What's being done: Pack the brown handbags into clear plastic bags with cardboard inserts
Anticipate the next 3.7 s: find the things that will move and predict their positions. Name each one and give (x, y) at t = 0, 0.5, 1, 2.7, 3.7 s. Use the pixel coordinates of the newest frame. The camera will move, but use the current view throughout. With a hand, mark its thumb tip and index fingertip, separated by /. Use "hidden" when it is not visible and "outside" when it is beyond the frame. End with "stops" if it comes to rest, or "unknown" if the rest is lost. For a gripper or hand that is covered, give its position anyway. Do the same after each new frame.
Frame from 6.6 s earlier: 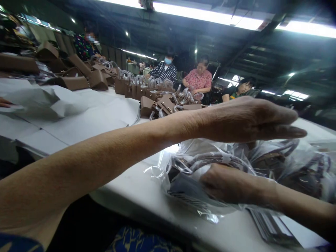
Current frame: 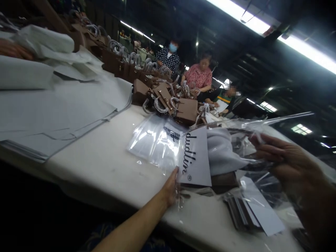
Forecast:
brown handbag with white foam wrap: (215, 160) (214, 158) (205, 147) (187, 150) (191, 160)
clear plastic bag with logo: (223, 157) (225, 155) (219, 145) (196, 150) (201, 160)
white cardboard insert: (195, 157) (194, 151) (191, 136) hidden hidden
brown-backed cardboard insert: hidden hidden hidden (214, 165) (223, 179)
left hand: (178, 167)/(189, 177) (196, 188)/(202, 189) (211, 180)/(210, 185) (191, 170)/(190, 169) (201, 123)/(200, 126)
right hand: (260, 141)/(257, 139) (263, 143)/(259, 139) (262, 146)/(261, 139) (228, 142)/(225, 146) (253, 187)/(248, 179)

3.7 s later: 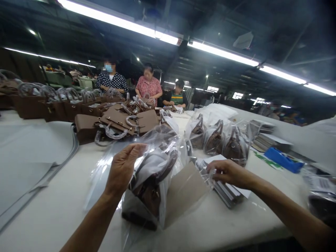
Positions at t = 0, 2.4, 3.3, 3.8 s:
clear plastic bag with logo: (105, 172) (105, 172) (124, 169) (134, 175)
left hand: (140, 148)/(145, 148) (143, 200)/(144, 178) (120, 188)/(124, 185) (140, 216)/(140, 206)
right hand: (213, 177)/(208, 171) (176, 128)/(176, 127) (152, 200)/(156, 202) (153, 206)/(157, 209)

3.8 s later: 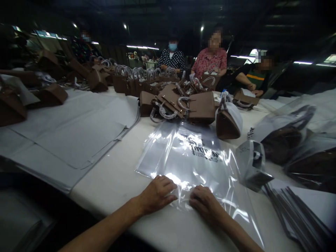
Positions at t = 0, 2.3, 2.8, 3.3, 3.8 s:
clear plastic bag with logo: (186, 168) (213, 171) (230, 167) (289, 153) (263, 181)
brown-backed white cardboard insert: (307, 206) (307, 206) (307, 206) (307, 206) outside
right hand: (191, 199)/(195, 203) (192, 153)/(206, 145) unknown

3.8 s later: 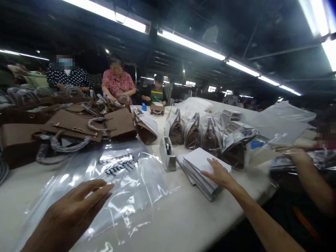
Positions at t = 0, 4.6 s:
clear plastic bag with logo: (118, 185) (109, 173)
brown-backed white cardboard insert: (206, 162) (114, 170)
brown handbag with white foam wrap: (146, 128) (112, 244)
left hand: (105, 204)/(112, 189) (87, 198)/(88, 204)
right hand: (202, 171)/(208, 159) outside/(165, 240)

